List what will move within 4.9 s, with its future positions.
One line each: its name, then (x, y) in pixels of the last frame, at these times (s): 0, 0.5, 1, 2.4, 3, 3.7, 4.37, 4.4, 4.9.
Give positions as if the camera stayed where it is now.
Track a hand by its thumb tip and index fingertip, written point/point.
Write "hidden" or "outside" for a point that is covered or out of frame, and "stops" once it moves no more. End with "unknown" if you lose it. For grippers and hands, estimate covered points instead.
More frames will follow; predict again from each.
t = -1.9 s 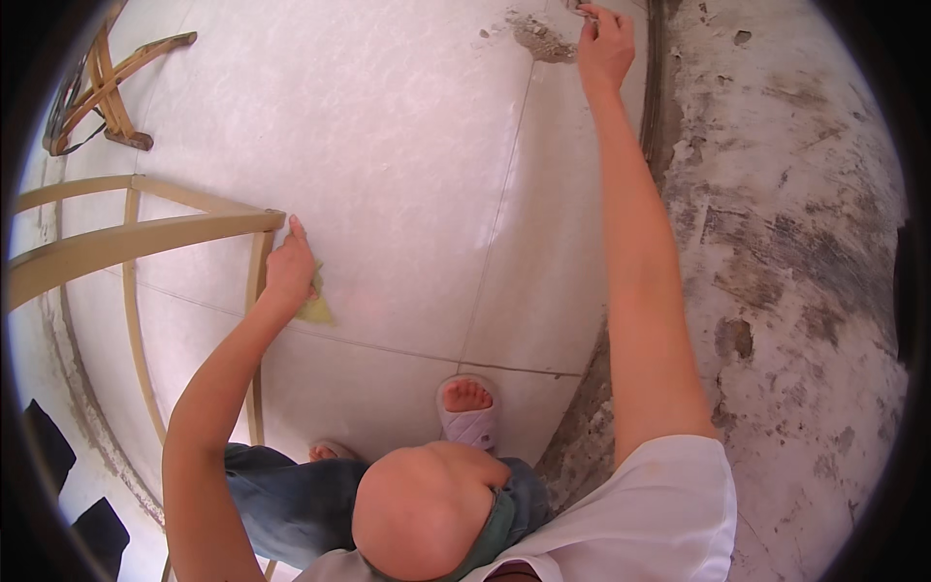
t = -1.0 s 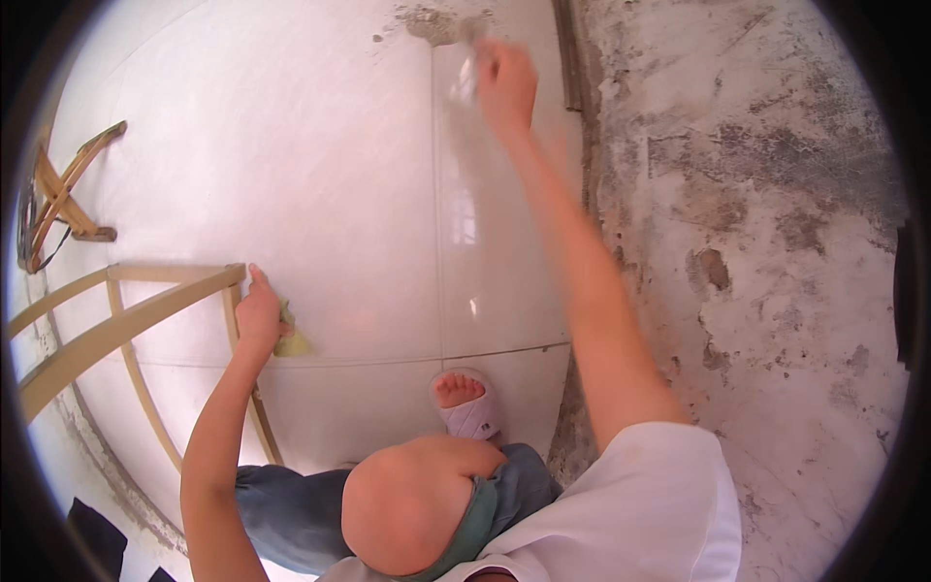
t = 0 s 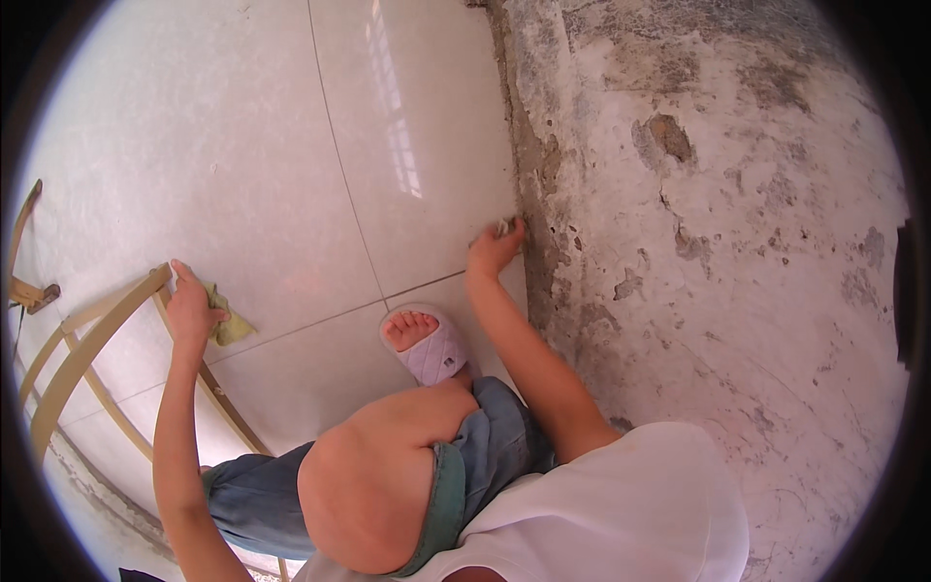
small dirty gray rag: (503, 227) (499, 207) (496, 126) (473, 114) (479, 236) (442, 240) (449, 40) (436, 25) (421, 91)
left hand: (217, 317)/(173, 261) (219, 315)/(175, 259) (226, 315)/(179, 257) (225, 312)/(179, 257) (223, 317)/(176, 261) (221, 318)/(176, 261) (232, 310)/(183, 253) (232, 312)/(183, 255) (208, 287)/(197, 261)
right hand: (492, 223)/(519, 216) (487, 221)/(509, 197) (488, 150)/(510, 121) (488, 140)/(486, 119) (481, 223)/(497, 212) (441, 224)/(450, 218) (460, 29)/(466, 24) (443, 15)/(450, 10) (422, 79)/(431, 75)

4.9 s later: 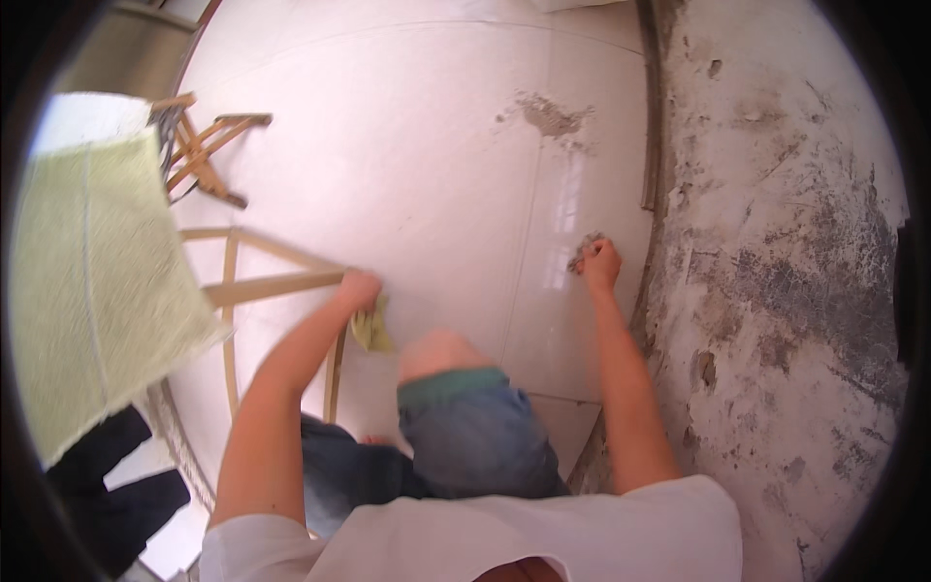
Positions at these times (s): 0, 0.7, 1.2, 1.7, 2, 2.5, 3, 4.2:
yellow-green cloth: (371, 326) (376, 176) (358, 136) (374, 151) stops
small dirty gray rag: (585, 253) (400, 257) (532, 259) (578, 134) (492, 212) (517, 50) (532, 91) (580, 95)
left hand: (371, 303)/(372, 280) (353, 185)/(352, 170) (346, 136)/(338, 114) (383, 150)/(369, 104) (383, 151)/(370, 102) (380, 149)/(366, 98) stops
right hand: (589, 244)/(596, 244) (403, 249)/(414, 247) (538, 259)/(536, 254) (591, 143)/(579, 135) (509, 220)/(506, 215) (519, 64)/(530, 69) (540, 104)/(538, 105) (594, 117)/(591, 111)

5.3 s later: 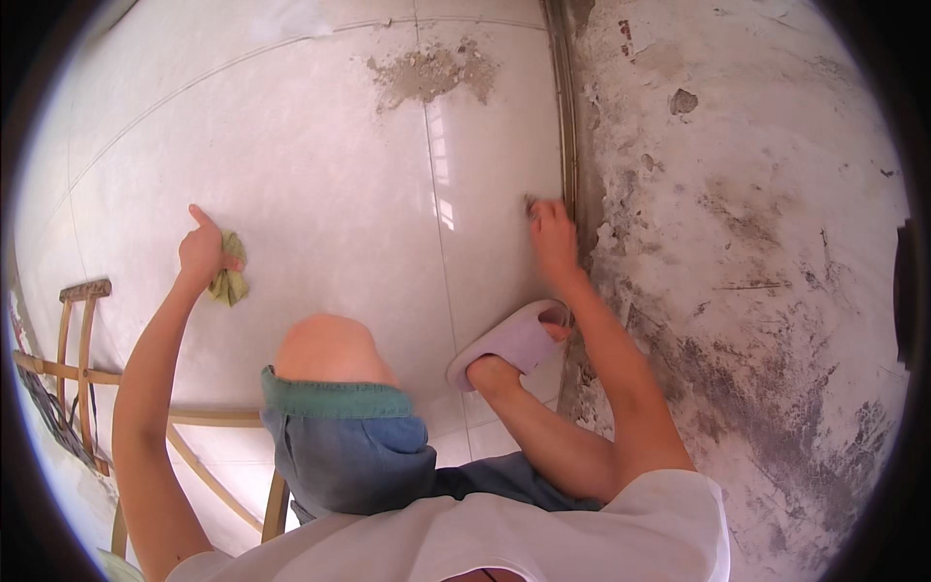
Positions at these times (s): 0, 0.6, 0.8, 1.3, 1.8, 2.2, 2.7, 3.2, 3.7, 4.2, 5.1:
yellow-green cloth: (230, 272) (234, 269) (232, 272) (235, 273) (232, 270) (235, 264) (236, 258) (60, 313) (99, 389) hidden hidden
small dirty gray rag: (532, 205) (532, 37) (541, 37) (548, 96) (555, 216) (440, 207) (514, 152) (202, 63) (212, 105) (125, 284) hidden
left hand: (235, 269)/(190, 209) (238, 271)/(192, 208) (235, 271)/(189, 212) (241, 273)/(193, 210) (237, 268)/(193, 206) (240, 259)/(196, 201) (236, 253)/(206, 207) (57, 335)/(46, 328) (96, 420)/(87, 419) unknown
right hand: (536, 224)/(533, 217) (543, 54)/(537, 44) (551, 46)/(550, 43) (547, 112)/(549, 114) (540, 229)/(549, 226) (456, 218)/(458, 208) (512, 155)/(517, 144) (217, 63)/(212, 64) (244, 89)/(221, 96) (158, 336)/(144, 311) (420, 94)/(412, 94)

